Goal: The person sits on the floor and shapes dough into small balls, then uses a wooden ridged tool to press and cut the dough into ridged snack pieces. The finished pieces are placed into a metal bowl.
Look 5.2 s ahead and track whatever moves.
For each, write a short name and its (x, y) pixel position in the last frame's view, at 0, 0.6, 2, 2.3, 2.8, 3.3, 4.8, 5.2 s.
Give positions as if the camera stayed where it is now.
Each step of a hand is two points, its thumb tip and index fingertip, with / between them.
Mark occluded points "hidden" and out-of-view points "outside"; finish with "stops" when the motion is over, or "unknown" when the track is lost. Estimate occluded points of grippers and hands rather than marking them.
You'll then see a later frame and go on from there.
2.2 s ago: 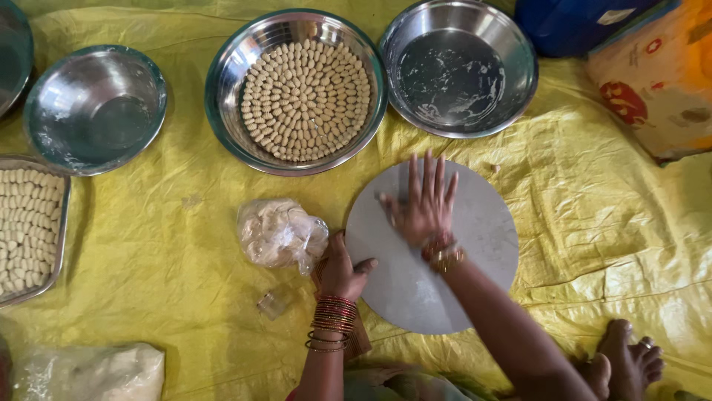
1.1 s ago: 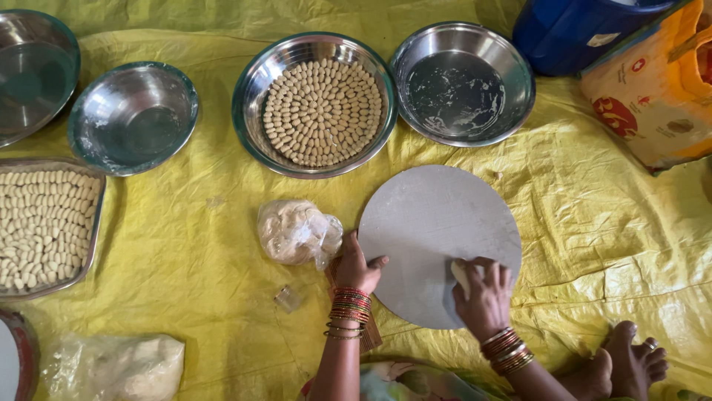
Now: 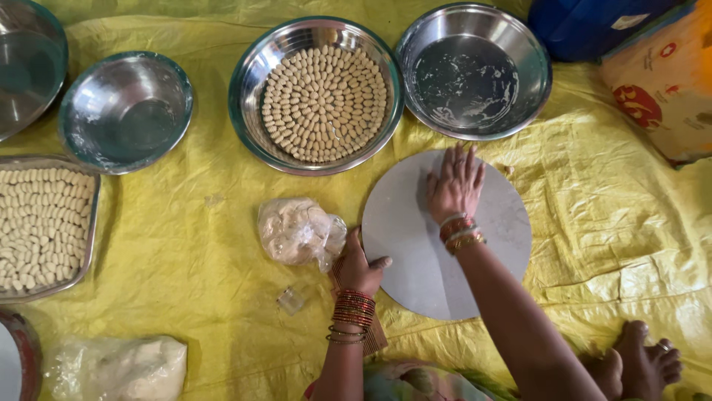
small lump of pale dough: hidden (447, 268) hidden (428, 185) (424, 225) hidden (439, 263) (441, 257)
left hand: (389, 260)/(361, 227) (389, 253)/(360, 229) stops
right hand: (433, 170)/(454, 145) (450, 276)/(452, 251) (399, 191)/(435, 166) (407, 149)/(437, 109) (420, 221)/(431, 198) (447, 296)/(452, 260) (409, 298)/(431, 257) (379, 195)/(406, 154)

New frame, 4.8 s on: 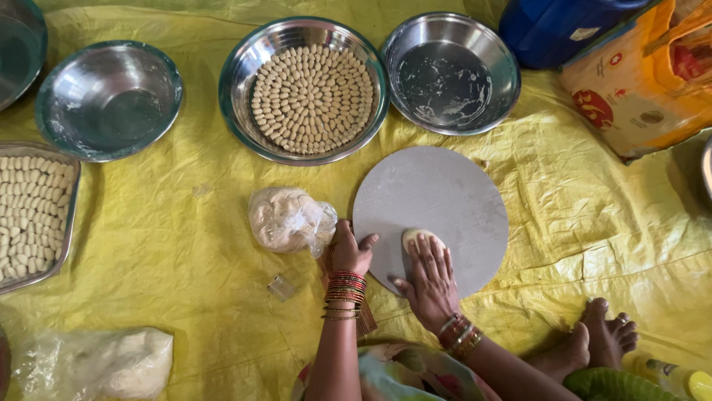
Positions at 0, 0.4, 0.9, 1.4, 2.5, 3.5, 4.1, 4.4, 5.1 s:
small lump of pale dough: (422, 243) (423, 238) (425, 232) (427, 227) (413, 240) (410, 248) (418, 239) stops
left hand: (371, 238)/(347, 227) (371, 234)/(351, 223) (372, 232)/(350, 221) (394, 224)/(379, 205) (402, 247)/(411, 225) (399, 248)/(413, 228) (407, 236)/(404, 229) (409, 237)/(405, 231) (404, 234)/(400, 235)
right hand: (395, 277)/(414, 238) (364, 182)/(389, 144) (398, 174)/(413, 152) (425, 235)/(430, 215) (414, 248)/(411, 234) (414, 253)/(408, 237) (417, 245)/(418, 227) stops

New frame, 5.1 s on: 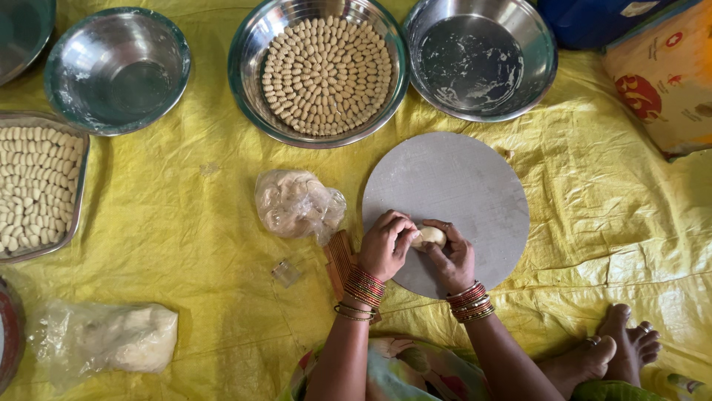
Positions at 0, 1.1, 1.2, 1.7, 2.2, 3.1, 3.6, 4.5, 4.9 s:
small lump of pale dough: (428, 237) (428, 238) (427, 239) (426, 238) (437, 234) (431, 196) (428, 179) (418, 194) (412, 201)
left hand: (415, 229)/(411, 230) (424, 236)/(416, 221) (424, 240)/(416, 225) (417, 247)/(416, 219) (421, 250)/(425, 216) (384, 227)/(363, 191) (386, 226)/(365, 191) (384, 230)/(366, 190) (376, 230)/(366, 190)
right hand: (427, 244)/(427, 223) (429, 248)/(425, 225) (432, 251)/(423, 225) (424, 236)/(424, 224) (447, 221)/(451, 206) (411, 207)/(422, 170) (426, 145)/(449, 112) (411, 263)/(429, 232) (381, 152)/(414, 109)

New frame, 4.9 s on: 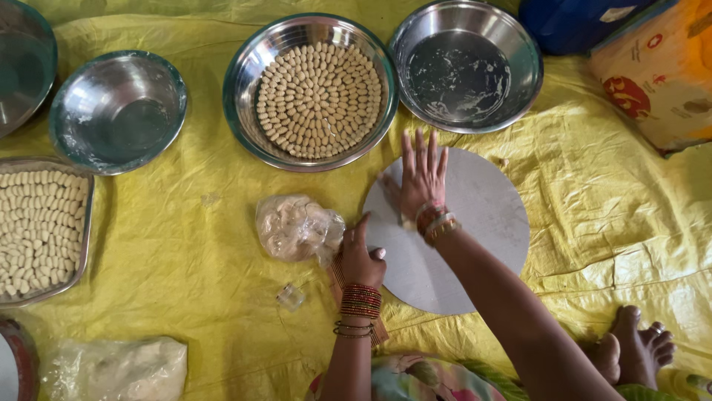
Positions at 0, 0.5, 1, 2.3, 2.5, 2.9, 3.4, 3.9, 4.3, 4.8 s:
small lump of pale dough: (413, 222) (416, 251) (441, 279) hidden hidden hidden (425, 236) (452, 218) (456, 217) (456, 213)
right hand: (379, 176)/(407, 134) (406, 235)/(433, 205) (436, 291)/(438, 264) (407, 253)/(419, 234) (396, 273)/(401, 249) (398, 234)/(396, 234) (422, 230)/(417, 230) (437, 253)/(439, 224) (451, 219)/(461, 199) (429, 163)/(432, 169)

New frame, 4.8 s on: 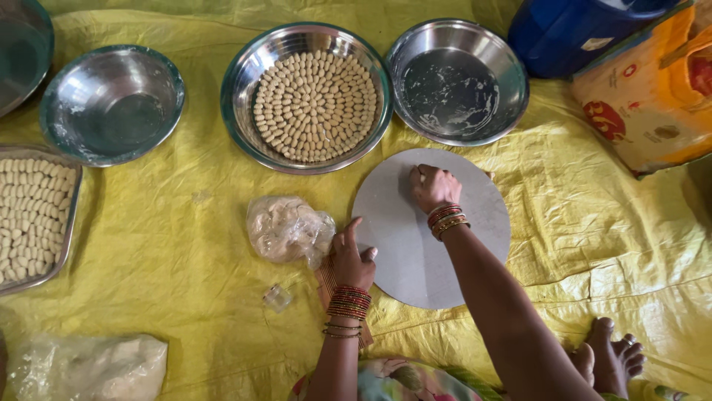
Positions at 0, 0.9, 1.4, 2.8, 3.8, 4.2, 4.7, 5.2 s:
small lump of pale dough: (437, 216) (437, 210) (420, 214) (414, 235) (411, 206) (421, 248) hidden hidden
right hand: (413, 168)/(416, 174) (444, 211)/(439, 198) (421, 231)/(418, 206) (419, 235)/(419, 209) (414, 178)/(412, 169) (420, 265)/(425, 224) (391, 186)/(394, 194) (404, 227)/(398, 200)

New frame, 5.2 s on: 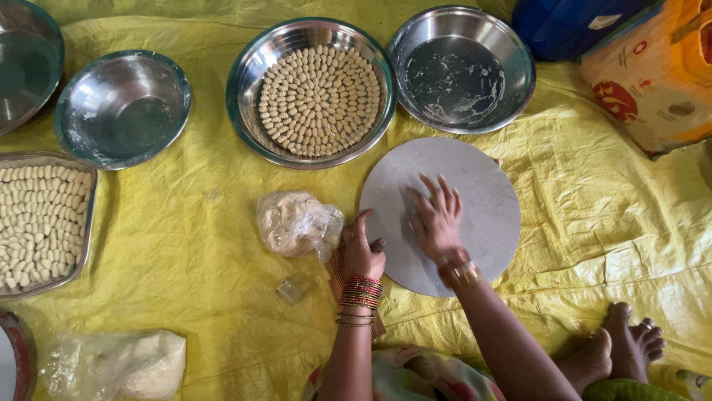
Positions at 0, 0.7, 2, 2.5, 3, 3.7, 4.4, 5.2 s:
small lump of pale dough: hidden (428, 190) hidden (433, 231) (426, 189) (438, 221) (438, 226) (437, 233)
right hand: (417, 215)/(410, 188) (415, 154)/(421, 172) (422, 148)/(422, 144) (417, 243)/(435, 219) (420, 156)/(415, 171) (434, 239)/(446, 202) (416, 160)/(420, 159) (527, 183)/(504, 217)

